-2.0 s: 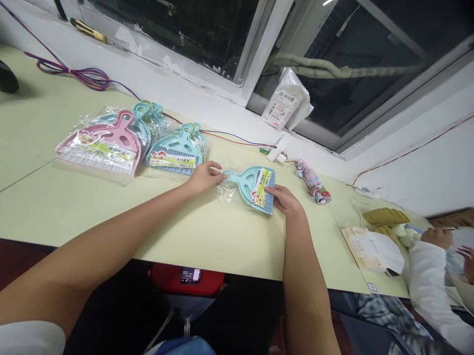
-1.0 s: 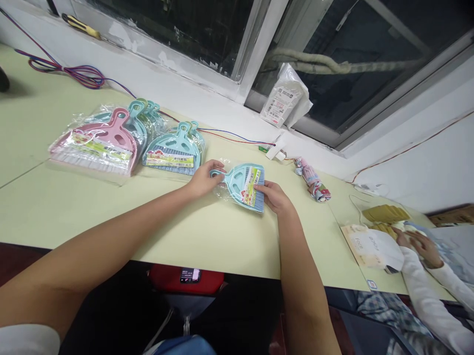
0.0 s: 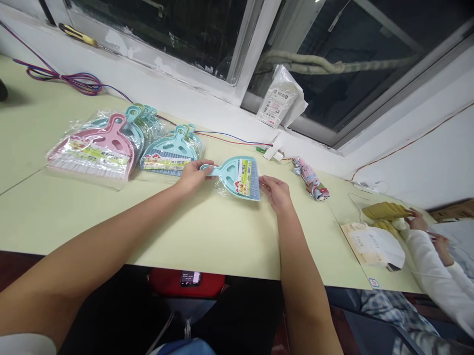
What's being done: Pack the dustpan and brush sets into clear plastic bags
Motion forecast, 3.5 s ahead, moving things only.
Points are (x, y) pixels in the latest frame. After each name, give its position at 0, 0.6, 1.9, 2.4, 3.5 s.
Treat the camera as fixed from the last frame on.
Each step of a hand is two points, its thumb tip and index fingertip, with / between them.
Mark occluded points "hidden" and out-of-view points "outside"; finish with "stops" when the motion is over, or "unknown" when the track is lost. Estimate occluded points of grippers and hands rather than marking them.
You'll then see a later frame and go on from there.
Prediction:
teal dustpan and brush set: (238, 176) (242, 189) (192, 167) (162, 158) (163, 157)
colorful paper label card: (244, 177) (248, 191) (194, 172) (159, 173) (160, 172)
clear plastic bag: (238, 178) (242, 192) (195, 174) (163, 165) (163, 161)
left hand: (216, 168)/(214, 164) (220, 172)/(220, 171) (179, 135)/(171, 131) (179, 135)/(172, 135) (179, 236)/(183, 231)
right hand: (263, 176)/(264, 178) (266, 174)/(267, 175) (259, 186)/(259, 188) (254, 188)/(255, 192) (181, 298)/(182, 303)

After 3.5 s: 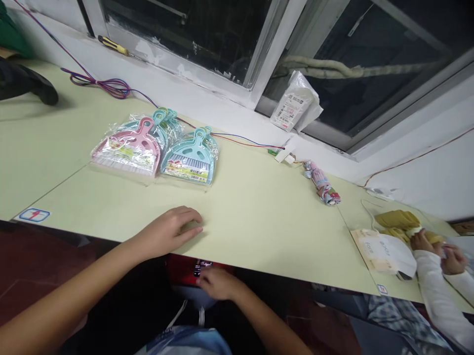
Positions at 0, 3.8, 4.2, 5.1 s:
left hand: (201, 228)/(203, 225) (268, 232)/(264, 234) (253, 238)/(252, 230) (237, 184)/(238, 189)
right hand: (197, 284)/(197, 289) (258, 218)/(252, 225) (250, 203)/(242, 211) (181, 315)/(197, 307)

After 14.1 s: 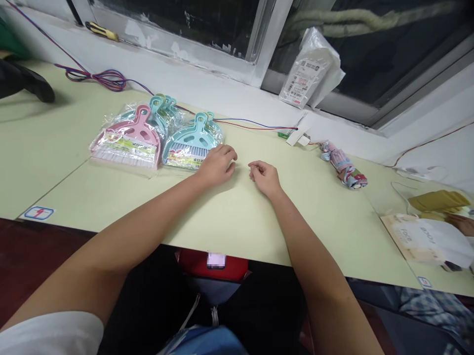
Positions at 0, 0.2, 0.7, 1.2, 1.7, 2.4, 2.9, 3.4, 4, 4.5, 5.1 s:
teal dustpan and brush set: (192, 144) (192, 144) (192, 144) (192, 144) (192, 144) (190, 144) (194, 146) (198, 149) (200, 150) (236, 174) (239, 184)
colorful paper label card: (187, 160) (187, 160) (187, 160) (187, 160) (187, 160) (184, 158) (189, 162) (200, 166) (199, 167) (233, 190) (244, 205)
clear plastic bag: (191, 147) (191, 147) (191, 147) (191, 147) (191, 147) (189, 147) (194, 150) (199, 153) (201, 154) (235, 178) (240, 188)
left hand: (232, 165)/(237, 162) (228, 162)/(233, 158) (227, 162)/(231, 160) (227, 161)/(231, 158) (228, 162)/(231, 159) (220, 158)/(225, 146) (231, 163)/(233, 155) (207, 141)/(198, 125) (188, 129)/(187, 116) (220, 148)/(222, 138) (236, 158)/(228, 166)
right hand: (252, 167)/(248, 167) (252, 167)/(248, 168) (251, 168)/(247, 168) (251, 169)/(247, 169) (251, 170)/(247, 170) (250, 170)/(247, 171) (248, 171)/(244, 169) (246, 172)/(244, 168) (247, 172)/(244, 168) (248, 163)/(247, 160) (255, 160)/(252, 176)

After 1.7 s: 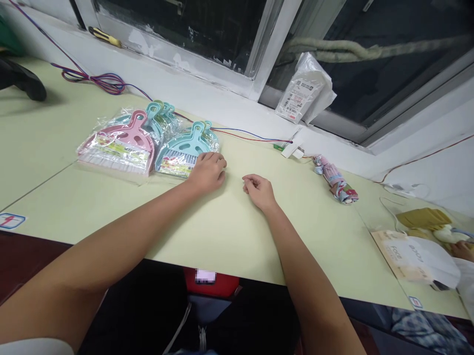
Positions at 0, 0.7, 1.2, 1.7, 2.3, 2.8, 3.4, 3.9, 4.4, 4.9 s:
teal dustpan and brush set: (185, 152) (186, 152) (190, 155) (193, 157) (196, 158) (231, 184) (233, 195) (234, 202) (231, 175) (225, 165)
colorful paper label card: (181, 168) (178, 166) (183, 171) (195, 175) (193, 176) (227, 202) (238, 218) (244, 227) (250, 192) (251, 183)
clear plastic bag: (184, 155) (184, 155) (189, 158) (195, 161) (196, 162) (230, 188) (234, 200) (236, 208) (236, 178) (229, 168)
left hand: (223, 172)/(227, 169) (215, 168)/(221, 156) (226, 174)/(229, 165) (203, 150)/(196, 133) (184, 137)/(184, 125) (216, 158)/(219, 148) (232, 169)/(224, 177) (232, 170)/(228, 173) (206, 147)/(208, 149) (198, 142)/(201, 142)
right hand: (246, 181)/(242, 181) (246, 181)/(242, 181) (243, 182)/(239, 179) (242, 183)/(239, 178) (242, 183)/(240, 178) (243, 175)/(243, 171) (251, 172)/(247, 188) (248, 174)/(245, 188) (268, 166)/(268, 172) (262, 175)/(263, 178)

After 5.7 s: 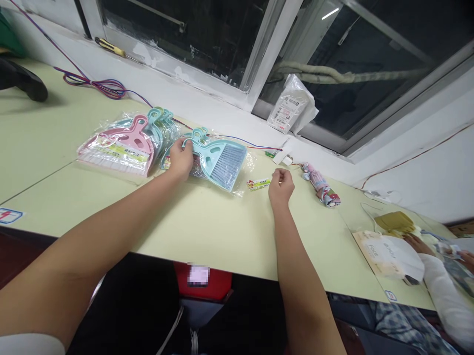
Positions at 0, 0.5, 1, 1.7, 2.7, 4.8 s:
teal dustpan and brush set: (220, 162) (223, 170) (225, 171) (229, 176) (238, 178) (267, 174)
clear plastic bag: (224, 165) (226, 174) (226, 174) (229, 177) (233, 177) (234, 161)
left hand: (192, 138)/(192, 141) (199, 146)/(200, 146) (201, 146)/(201, 147) (205, 152)/(206, 152) (220, 176)/(219, 159) (234, 163)/(236, 154)
right hand: (276, 173)/(276, 171) (252, 175)/(249, 176) (245, 178)/(245, 180) (245, 177)/(244, 177) (251, 178)/(249, 174) (275, 174)/(271, 171)

